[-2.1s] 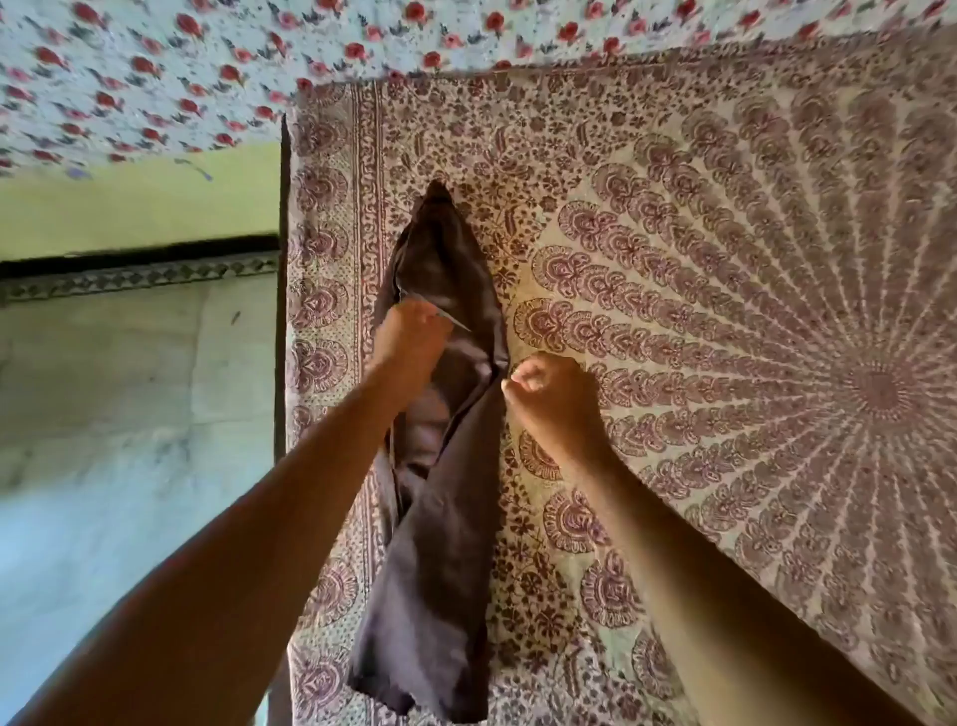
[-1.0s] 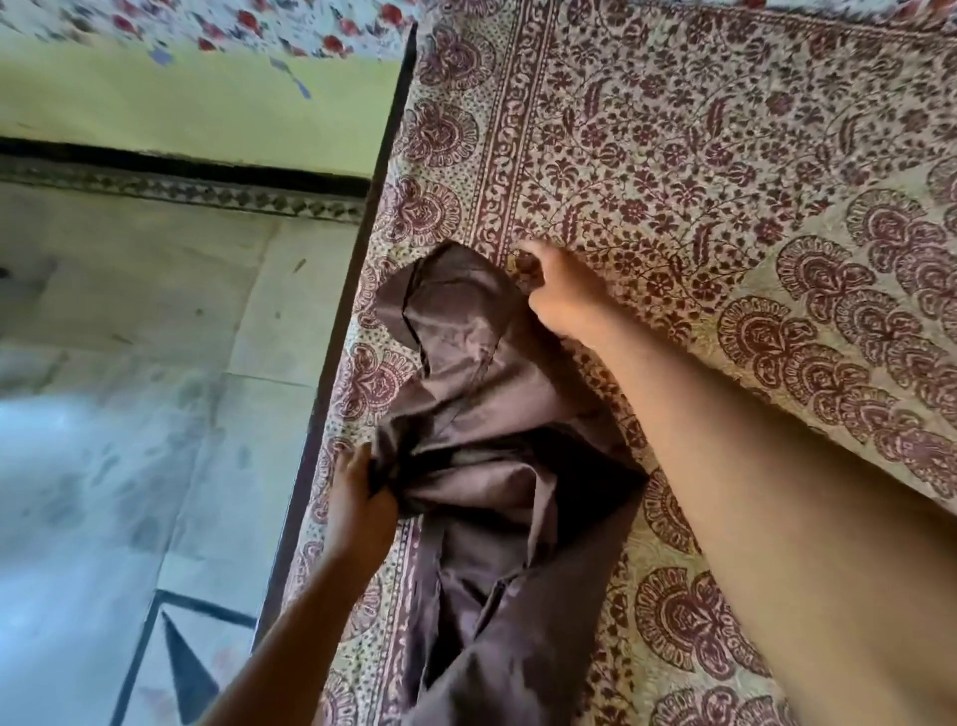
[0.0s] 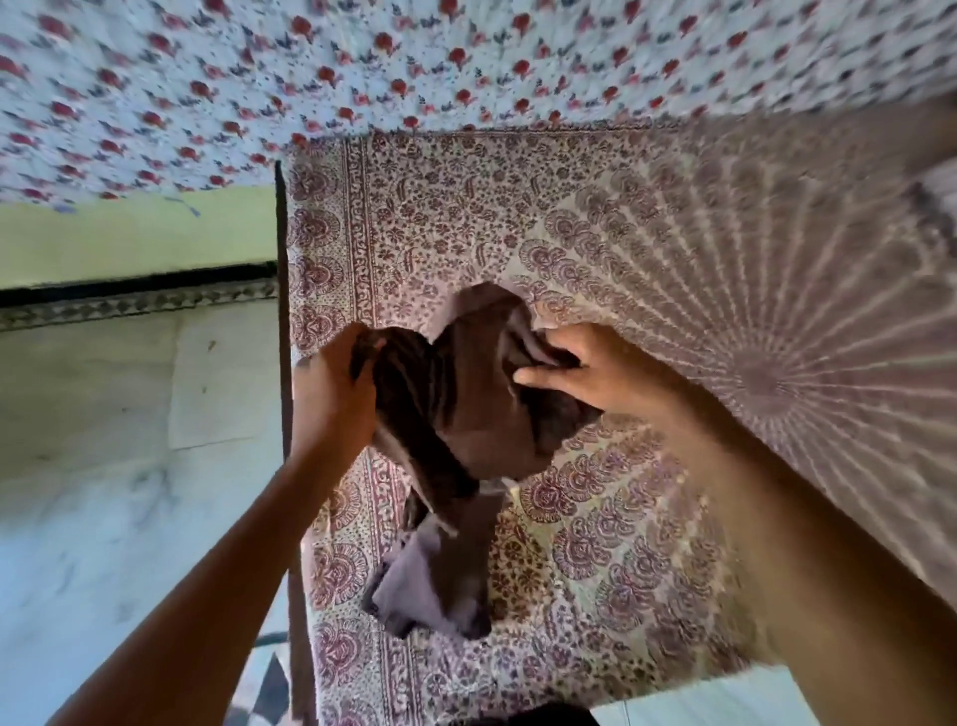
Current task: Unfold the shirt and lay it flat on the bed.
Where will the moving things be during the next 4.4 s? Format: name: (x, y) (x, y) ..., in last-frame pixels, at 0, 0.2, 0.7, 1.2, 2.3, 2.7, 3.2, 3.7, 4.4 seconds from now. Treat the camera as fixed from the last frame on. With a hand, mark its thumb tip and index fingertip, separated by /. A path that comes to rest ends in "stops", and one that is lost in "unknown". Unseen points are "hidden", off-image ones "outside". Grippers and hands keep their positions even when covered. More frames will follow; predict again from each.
dark brown long-sleeved shirt: (464, 434) (527, 396) (811, 385) outside (866, 585) (722, 458) (624, 390) (601, 379) (606, 398)
left hand: (367, 344)/(379, 353) (368, 305)/(387, 287) unknown
right hand: (513, 382)/(544, 377) (691, 423)/(724, 321) outside outside outside outside (738, 272)/(757, 226) (690, 280)/(698, 251) (675, 304)/(690, 279)

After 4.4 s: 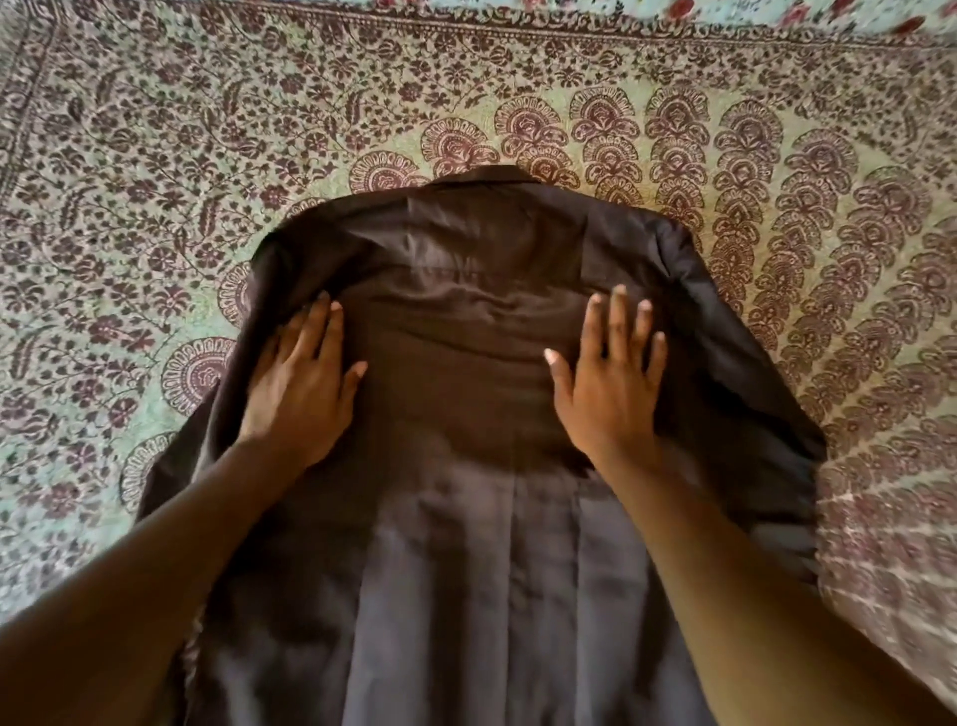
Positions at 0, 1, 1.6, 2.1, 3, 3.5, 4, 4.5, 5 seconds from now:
dark brown long-sleeved shirt: (478, 472) (478, 472) (485, 491) (475, 497) (463, 515) stops
left hand: (363, 364)/(334, 311) outside/(328, 690) outside outside outside outside outside (567, 702)/(529, 558) (624, 602)/(564, 503)
right hand: (555, 350)/(599, 304) (493, 717)/(519, 633) outside outside outside outside/(570, 717) outside/(584, 658) (676, 566)/(691, 506) (623, 468)/(616, 412)

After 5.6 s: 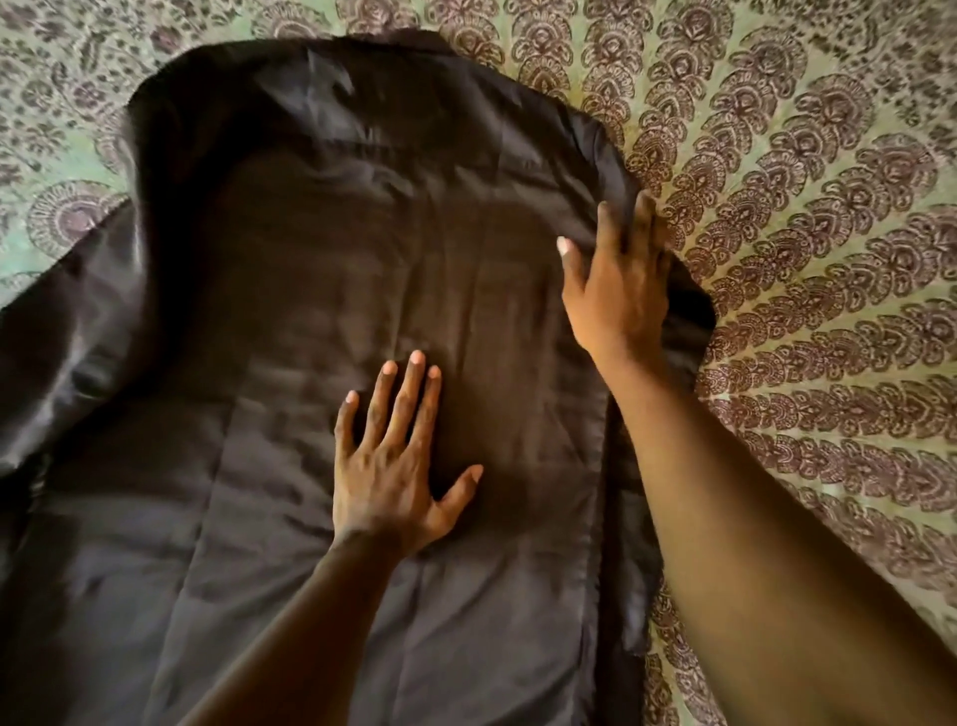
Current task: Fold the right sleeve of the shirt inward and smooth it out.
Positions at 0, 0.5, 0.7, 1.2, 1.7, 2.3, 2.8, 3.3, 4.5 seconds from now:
dark brown long-sleeved shirt: (351, 389) (356, 384) (352, 377) (348, 389) (397, 396) (434, 374) (555, 314) (590, 272) (379, 300)
left hand: (472, 467)/(426, 372) (475, 461)/(428, 371) (475, 462)/(428, 375) (657, 437)/(627, 448) (739, 406)/(790, 420) (715, 382)/(712, 373) (814, 314)/(761, 316) (759, 266)/(733, 256) (510, 207)/(496, 151)
right hand: (570, 244)/(608, 212) (774, 413)/(777, 410) (673, 417)/(670, 393) (674, 442)/(691, 439) (785, 479)/(797, 513) (918, 477)/(905, 461) outside outside (526, 180)/(532, 125)

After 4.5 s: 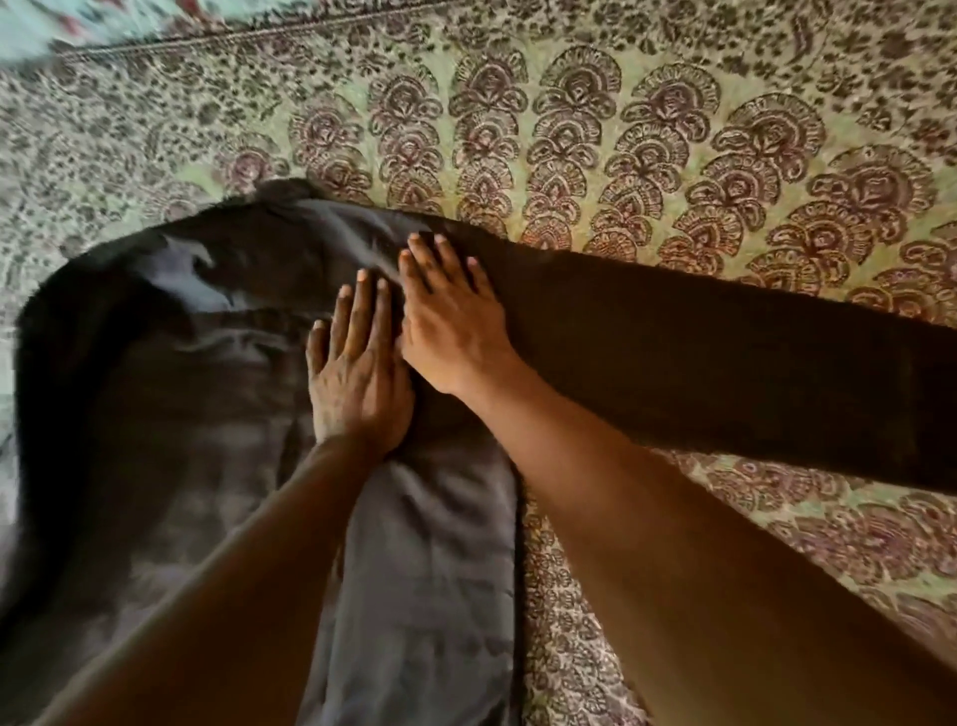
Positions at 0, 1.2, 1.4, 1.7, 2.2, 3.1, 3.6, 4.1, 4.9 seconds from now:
dark brown long-sleeved shirt: (269, 449) (269, 449) (269, 449) (269, 449) (269, 449) (269, 449) (631, 441) (464, 414) (464, 414)
left hand: (396, 344)/(372, 287) (418, 344)/(400, 285) (419, 341)/(402, 283) (465, 355)/(447, 288) (642, 429)/(625, 334) (827, 447)/(785, 347) (829, 444)/(782, 346) (820, 441)/(775, 346) (820, 442)/(775, 345)
right hand: (403, 315)/(405, 253) (597, 329)/(643, 274) (525, 349)/(538, 284) (584, 374)/(599, 301) (676, 401)/(677, 335) outside outside (861, 412)/(889, 343) (859, 392)/(897, 317)

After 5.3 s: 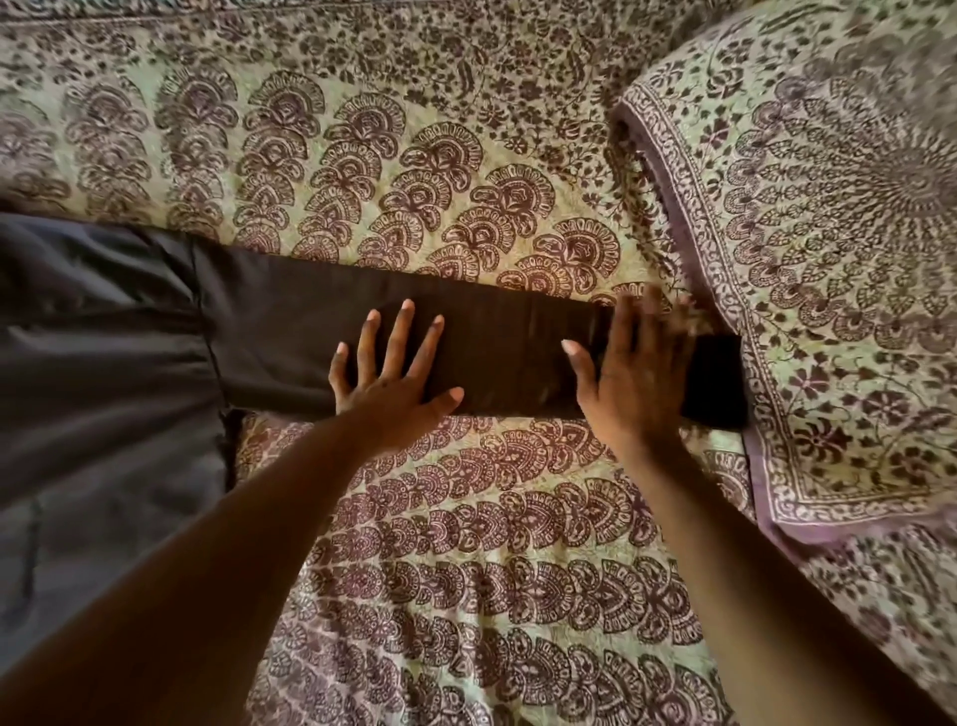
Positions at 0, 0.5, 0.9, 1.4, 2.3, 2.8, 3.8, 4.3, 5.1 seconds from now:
left hand: (459, 391)/(438, 319) (221, 366)/(217, 323) (210, 388)/(190, 331) (235, 394)/(208, 332) (138, 485)/(94, 425) outside outside outside outside
right hand: (574, 336)/(628, 302) (292, 333)/(316, 275) (474, 370)/(509, 323) (397, 346)/(417, 288) (157, 387)/(174, 323) (84, 411)/(114, 329) outside outside/(67, 572) outside

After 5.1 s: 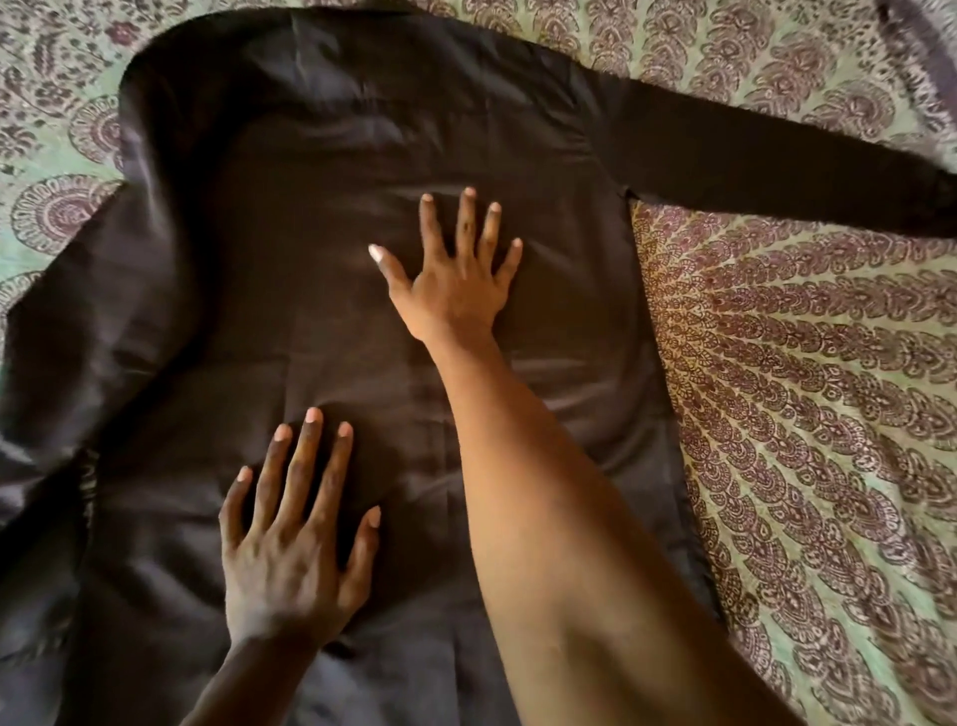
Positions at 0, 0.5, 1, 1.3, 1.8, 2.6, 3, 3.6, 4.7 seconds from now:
left hand: (366, 512)/(335, 433) (366, 515)/(332, 436) (364, 449)/(371, 370) (391, 409)/(403, 333) (396, 411)/(405, 327) (395, 419)/(409, 335) (398, 471)/(415, 387) (332, 642)/(330, 529) outside/(166, 691)
right hand: (380, 254)/(431, 209) (415, 319)/(489, 273) (465, 393)/(542, 350) (498, 486)/(572, 439) (477, 451)/(544, 400) (524, 544)/(619, 509) (573, 586)/(673, 568) (605, 529)/(698, 495) outside

